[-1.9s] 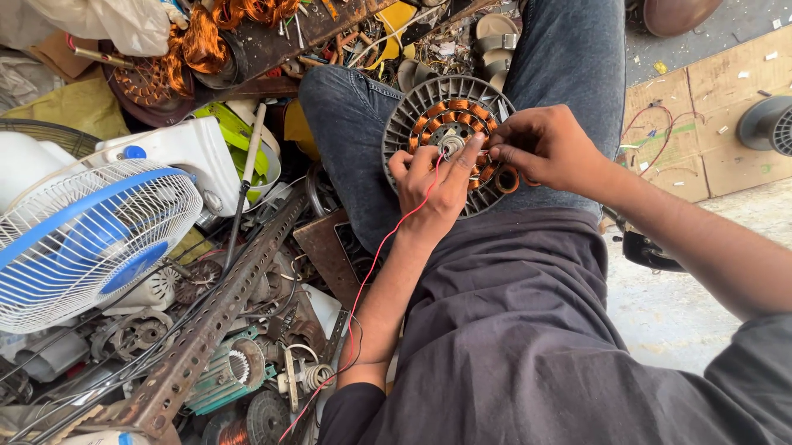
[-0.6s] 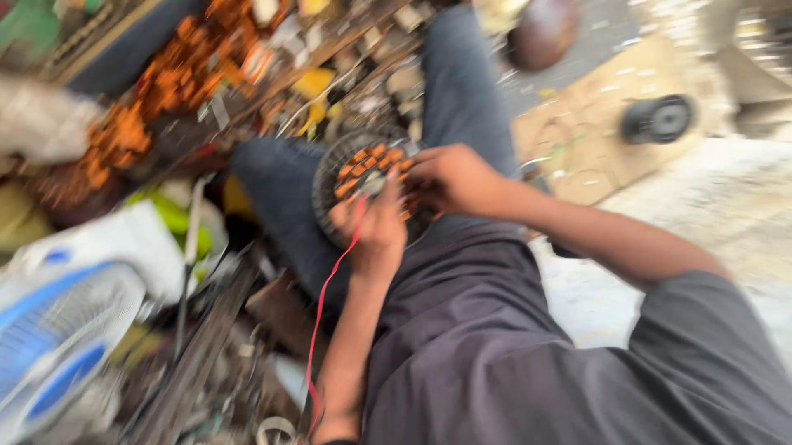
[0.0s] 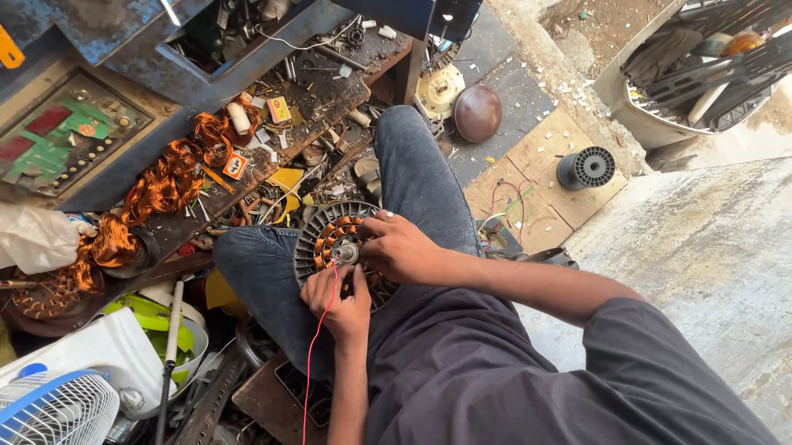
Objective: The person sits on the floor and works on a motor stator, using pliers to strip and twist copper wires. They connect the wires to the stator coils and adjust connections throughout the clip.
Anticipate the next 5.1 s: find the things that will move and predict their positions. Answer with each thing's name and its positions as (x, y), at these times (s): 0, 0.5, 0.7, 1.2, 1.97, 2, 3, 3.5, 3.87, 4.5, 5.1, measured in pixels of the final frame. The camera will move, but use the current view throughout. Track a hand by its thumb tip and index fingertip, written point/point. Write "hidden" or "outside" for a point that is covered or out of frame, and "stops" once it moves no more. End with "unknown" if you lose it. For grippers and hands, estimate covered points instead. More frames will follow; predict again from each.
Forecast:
left hand: (357, 267)/(350, 265) (359, 268)/(355, 259) (360, 268)/(356, 260) (346, 263)/(342, 257) (345, 260)/(341, 255) (345, 260)/(342, 255) (365, 254)/(361, 249) (360, 261)/(353, 253) stops
right hand: (368, 268)/(363, 257) (369, 270)/(366, 262) (370, 272)/(367, 263) (368, 262)/(355, 251) (372, 254)/(356, 246) (371, 256)/(357, 247) (375, 250)/(364, 240) (378, 248)/(367, 241) (376, 251)/(365, 241) (368, 255)/(361, 244) (370, 251)/(357, 247)

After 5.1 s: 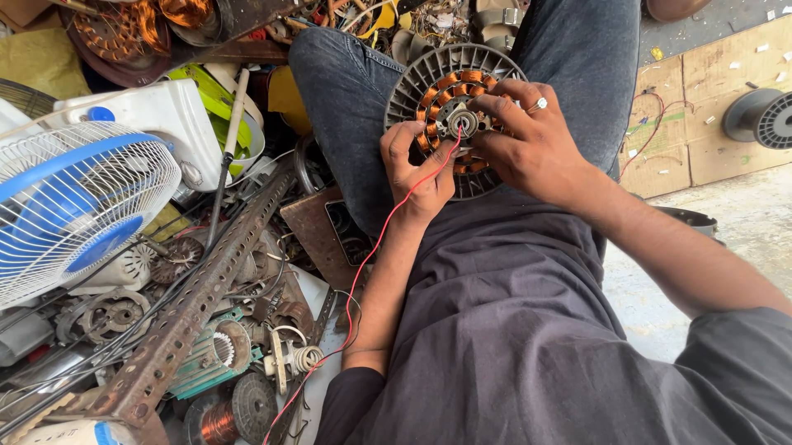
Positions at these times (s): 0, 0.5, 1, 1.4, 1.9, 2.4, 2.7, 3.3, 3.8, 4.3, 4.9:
copper-wound motor stator with red lead wire: (462, 120) (459, 125) (462, 123) (462, 124) (462, 124) (461, 122) (465, 122) (461, 122) (462, 123) (450, 123) (445, 123)
left hand: (458, 147)/(457, 139) (458, 152)/(458, 143) (459, 152)/(455, 141) (456, 150)/(454, 142) (480, 164)/(466, 147) (478, 155)/(470, 146) (466, 158)/(460, 147) (458, 150)/(454, 145) (464, 156)/(456, 145) (477, 150)/(468, 142) (472, 148)/(465, 143)
right hand: (486, 151)/(473, 139) (490, 157)/(482, 141) (478, 163)/(478, 141) (489, 157)/(480, 144) (500, 151)/(490, 135) (500, 148)/(490, 135) (498, 151)/(491, 137) (480, 157)/(479, 142) (498, 147)/(492, 129) (489, 147)/(482, 133) (483, 148)/(478, 134)

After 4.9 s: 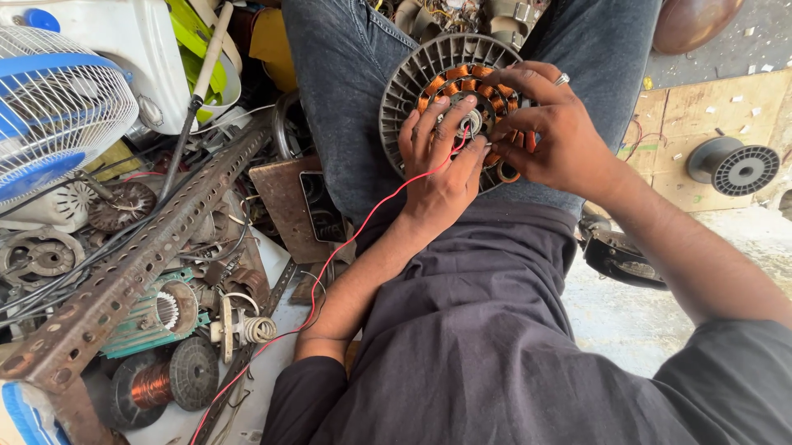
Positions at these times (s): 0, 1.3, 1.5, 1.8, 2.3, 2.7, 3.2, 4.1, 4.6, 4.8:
left hand: (486, 149)/(480, 143) (483, 159)/(479, 142) (465, 162)/(469, 143) (464, 154)/(463, 140) (461, 147)/(464, 135) (459, 144)/(456, 137) (456, 142)/(465, 133) (462, 143)/(466, 132) (466, 144)/(470, 131) (463, 146)/(475, 129)
right hand: (499, 152)/(497, 136) (497, 148)/(498, 133) (500, 151)/(501, 136) (500, 152)/(502, 134) (480, 164)/(477, 145) (484, 152)/(480, 134) (475, 152)/(474, 136) (478, 150)/(483, 136) stops

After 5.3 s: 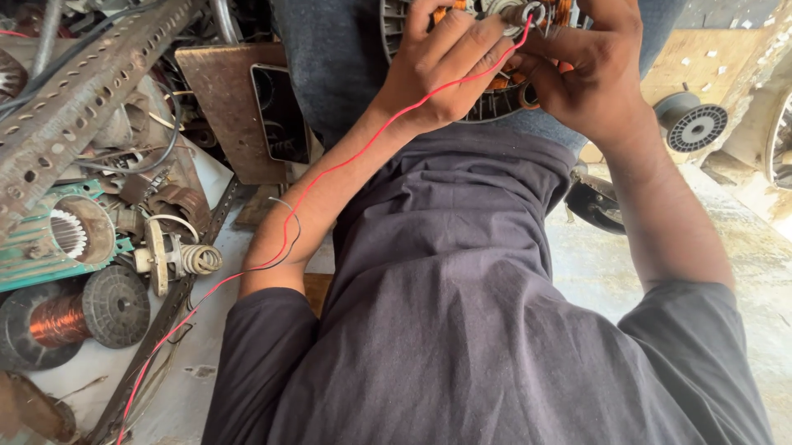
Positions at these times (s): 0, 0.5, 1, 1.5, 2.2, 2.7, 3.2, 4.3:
copper-wound motor stator with red lead wire: (501, 27) (505, 30) outside (530, 16) (544, 22) (554, 12) (552, 16) (565, 54)
left hand: (498, 52)/(505, 35) (491, 48)/(499, 33) (502, 60)/(506, 47) (502, 79)/(506, 64) (543, 68)/(574, 32) (509, 55)/(526, 30) (460, 72)/(457, 50) (518, 98)/(525, 84)
right hand: (523, 67)/(518, 39) (524, 65)/(520, 41) (564, 70)/(574, 40) (558, 77)/(564, 62) (563, 81)/(581, 67) (566, 71)/(576, 61) (573, 73)/(596, 65) (602, 131)/(632, 97)

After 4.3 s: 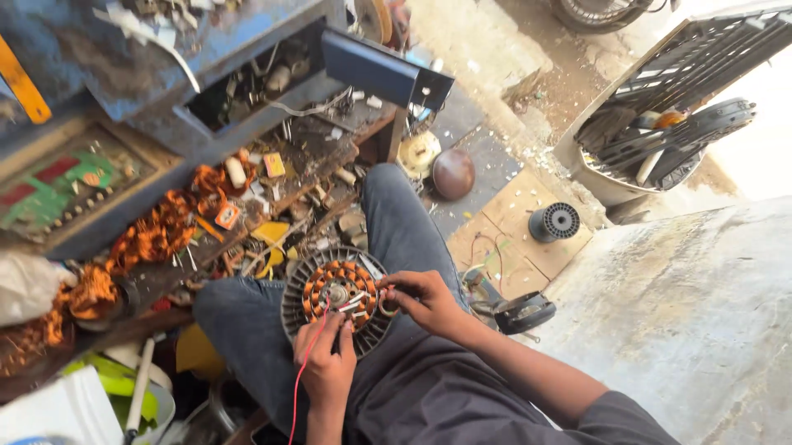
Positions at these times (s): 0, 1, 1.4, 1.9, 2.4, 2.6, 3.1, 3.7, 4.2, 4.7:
left hand: (347, 322)/(341, 316) (356, 318)/(354, 305) (350, 314)/(349, 302) (352, 313)/(354, 300) (350, 317)/(344, 303) (350, 311)/(324, 290) (355, 301)/(344, 268) stops
right hand: (387, 299)/(379, 279) (383, 315)/(375, 306) (380, 310)/(376, 303) (374, 310)/(372, 305) (368, 314)/(365, 305) (375, 303)/(375, 299) (371, 303)/(368, 298) (367, 301)/(375, 297) (360, 302)/(371, 292) (363, 301)/(363, 295)

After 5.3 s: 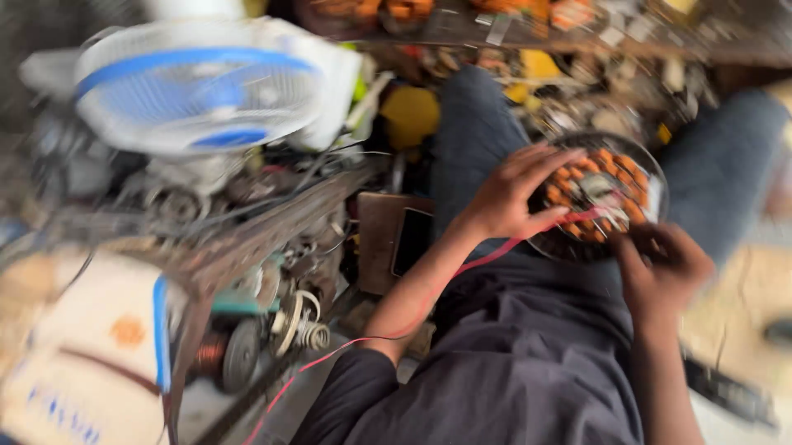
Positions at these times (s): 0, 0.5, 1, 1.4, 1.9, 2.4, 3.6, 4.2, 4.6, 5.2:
copper-wound motor stator with red lead wire: (598, 194) (585, 212) (608, 217) (620, 222) (591, 224) (611, 214) (616, 208) (612, 208) (610, 207) (600, 202)
left hand: (557, 197)/(561, 161) (356, 112)/(325, 122) (419, 180)/(403, 171) (606, 262)/(633, 252) (596, 250)/(614, 237) (608, 248)/(631, 230) (597, 230)/(598, 226) (608, 252)/(617, 246) (608, 242)/(619, 231) (608, 235)/(638, 217)
right hand: (621, 231)/(632, 234) (606, 258)/(618, 246) (616, 257)/(625, 245) (613, 263)/(630, 251) (604, 265)/(613, 256) (621, 257)/(621, 253) (607, 248)/(623, 239) (648, 258)/(657, 258) (625, 256)/(630, 243) (631, 244)/(626, 239)

